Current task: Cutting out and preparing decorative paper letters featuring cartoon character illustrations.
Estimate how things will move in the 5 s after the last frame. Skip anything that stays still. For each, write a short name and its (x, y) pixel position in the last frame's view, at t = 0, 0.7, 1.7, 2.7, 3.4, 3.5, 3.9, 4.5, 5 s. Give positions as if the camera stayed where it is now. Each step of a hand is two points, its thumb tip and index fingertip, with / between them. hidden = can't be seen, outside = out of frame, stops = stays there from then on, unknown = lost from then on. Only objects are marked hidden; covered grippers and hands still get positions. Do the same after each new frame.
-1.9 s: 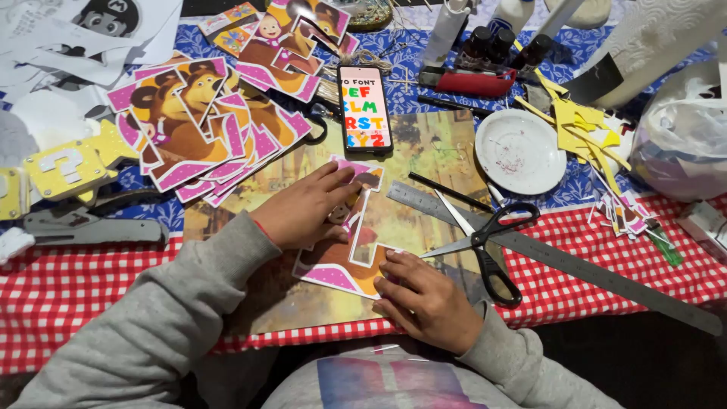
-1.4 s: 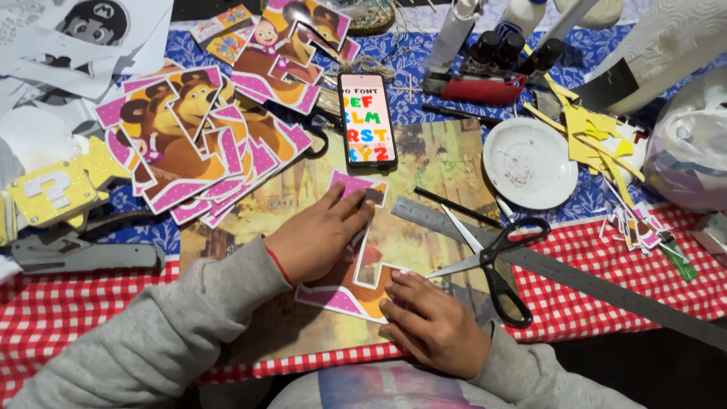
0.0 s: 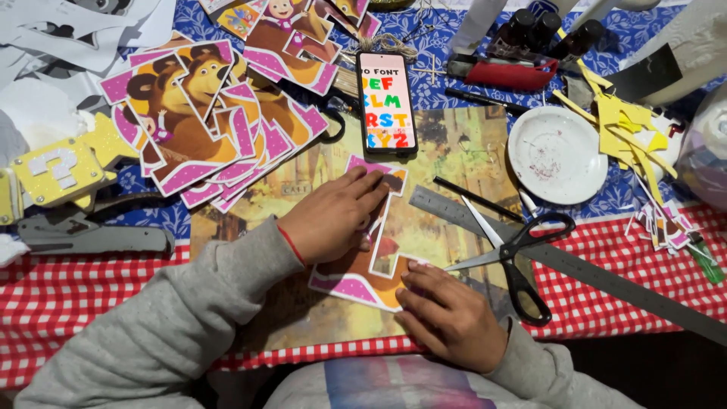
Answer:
thin black pen-style tool: (478, 199) (478, 199) (478, 199) (481, 194) (483, 164) (470, 165) (463, 170) stops
right hand: (401, 316)/(402, 293) (401, 313)/(400, 292) (410, 315)/(409, 290) (520, 223)/(512, 202) (449, 172)/(450, 160) (437, 169)/(438, 158) (433, 172)/(435, 166) stops

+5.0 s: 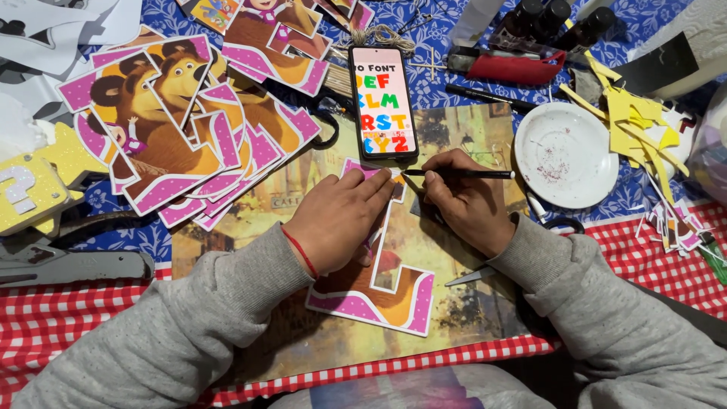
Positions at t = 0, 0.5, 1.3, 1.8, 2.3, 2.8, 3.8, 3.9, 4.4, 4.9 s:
thin black pen-style tool: (458, 173) (463, 173) (454, 181) (452, 189) (477, 221) (462, 217) (456, 217) (455, 219) stops
left hand: (366, 246)/(389, 181) (362, 249)/(390, 181) (362, 253)/(389, 182) (365, 247)/(390, 182) (360, 251)/(386, 181) (365, 254)/(390, 183) (366, 248)/(391, 183) (364, 247)/(390, 184) (380, 247)/(391, 184) (365, 268)/(386, 188)
right hand: (428, 176)/(429, 169) (432, 175)/(433, 168) (425, 186)/(425, 180) (421, 198)/(419, 194) (437, 228)/(430, 224) (425, 220)/(424, 216) (421, 220)/(419, 216) (420, 222)/(420, 219) (418, 231)/(418, 226) (421, 234)/(418, 227)

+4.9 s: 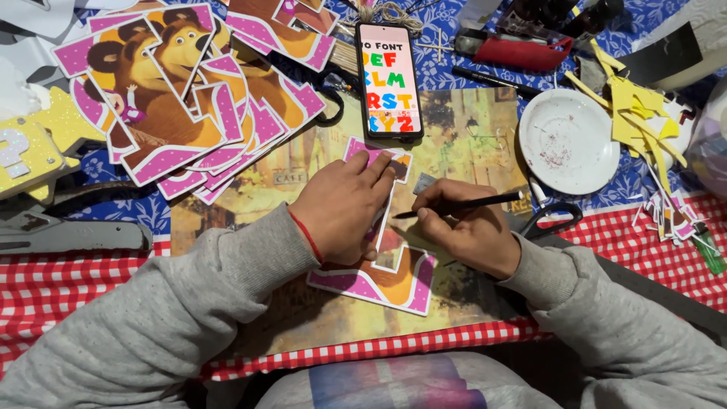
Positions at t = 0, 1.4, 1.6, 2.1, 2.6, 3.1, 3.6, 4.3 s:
thin black pen-style tool: (458, 206) (440, 209) (447, 197) (508, 167) (413, 116) (396, 124) (416, 116) (398, 134)
left hand: (366, 248)/(389, 167) (358, 271)/(390, 168) (371, 253)/(389, 166) (361, 267)/(393, 162) (378, 239)/(374, 210) (381, 233)/(376, 202) (380, 231)/(380, 189) (385, 236)/(385, 202)
right hand: (423, 214)/(420, 207) (405, 224)/(404, 223) (410, 208)/(410, 206) (471, 157)/(455, 144) (373, 133)/(374, 132) (360, 142)/(363, 142) (380, 105)/(371, 111) (364, 136)/(357, 127)

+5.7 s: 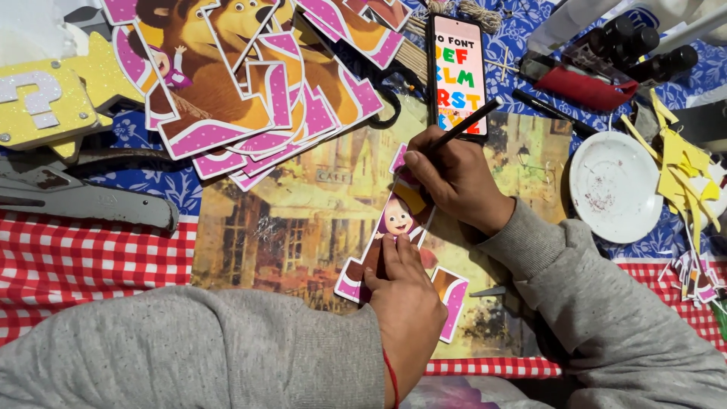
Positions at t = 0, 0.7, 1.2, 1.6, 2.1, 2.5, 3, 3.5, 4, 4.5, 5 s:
thin black pen-style tool: (449, 135) (459, 124) (473, 123) (457, 144) (442, 167) (440, 168) (436, 172) (430, 178) (432, 179) (425, 186) (410, 209)
left hand: (419, 296)/(410, 258) (417, 298)/(413, 257) (417, 297)/(415, 254) (413, 307)/(411, 258) (414, 302)/(410, 255) (415, 304)/(410, 256) (415, 301)/(409, 254) (416, 301)/(410, 257) (413, 304)/(410, 259) (412, 306)/(409, 261) (417, 309)/(405, 272)
right hand: (410, 156)/(411, 155) (418, 135)/(422, 138) (430, 129)/(428, 131) (417, 159)/(417, 156) (403, 187)/(404, 182) (402, 185)/(404, 181) (400, 190)/(401, 186) (397, 196)/(399, 196) (396, 198)/(399, 197) (392, 204)/(392, 203) (381, 230)/(384, 225)

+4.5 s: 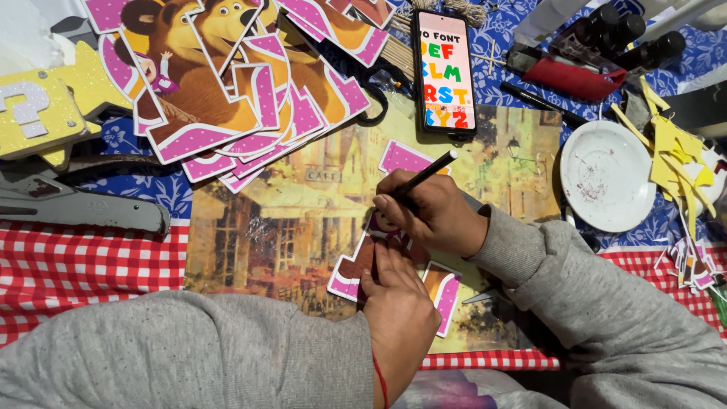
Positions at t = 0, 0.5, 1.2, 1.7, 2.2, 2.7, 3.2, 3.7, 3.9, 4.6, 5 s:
thin black pen-style tool: (412, 183) (398, 206) (437, 194) (439, 253) (400, 217) (397, 223) (381, 241) (378, 246) (435, 203) (505, 317) (510, 310)
left hand: (405, 303)/(401, 258) (411, 306)/(398, 269) (404, 297)/(397, 257) (398, 292)/(386, 251) (404, 310)/(390, 312) (406, 305)/(389, 295) (412, 316)/(392, 317) (413, 319)/(396, 320) (415, 307)/(385, 283) (399, 314)/(353, 240) (396, 316)/(354, 238)
right hand: (380, 201)/(380, 200) (370, 228)/(373, 222) (411, 189)/(402, 185) (414, 253)/(404, 236) (373, 238)/(363, 236) (365, 243)/(364, 236) (354, 269)/(349, 265) (354, 279)/(347, 270) (389, 218)/(375, 213) (476, 325)/(478, 285) (487, 306)/(489, 281)

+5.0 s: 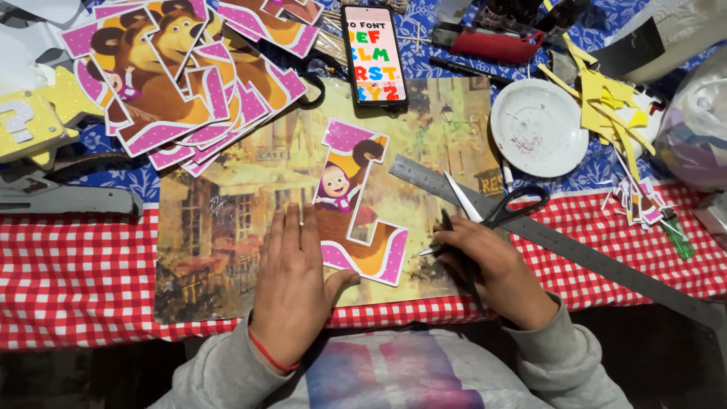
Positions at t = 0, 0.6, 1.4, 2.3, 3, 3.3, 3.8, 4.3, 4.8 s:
thin black pen-style tool: (463, 261) (425, 283) (428, 285) (495, 290) (418, 226) (415, 229) (415, 231) (409, 238) (410, 240)
left hand: (356, 277)/(305, 208) (354, 281)/(309, 213) (387, 319)/(378, 261) (389, 322)/(381, 265) (390, 321)/(374, 268) stops
right hand: (444, 261)/(441, 236) (403, 291)/(397, 258) (407, 281)/(399, 261) (443, 278)/(429, 263) (387, 243)/(380, 236) (383, 241)/(375, 235) (385, 247)/(380, 240) (380, 254)/(370, 244) (380, 255)/(374, 245)

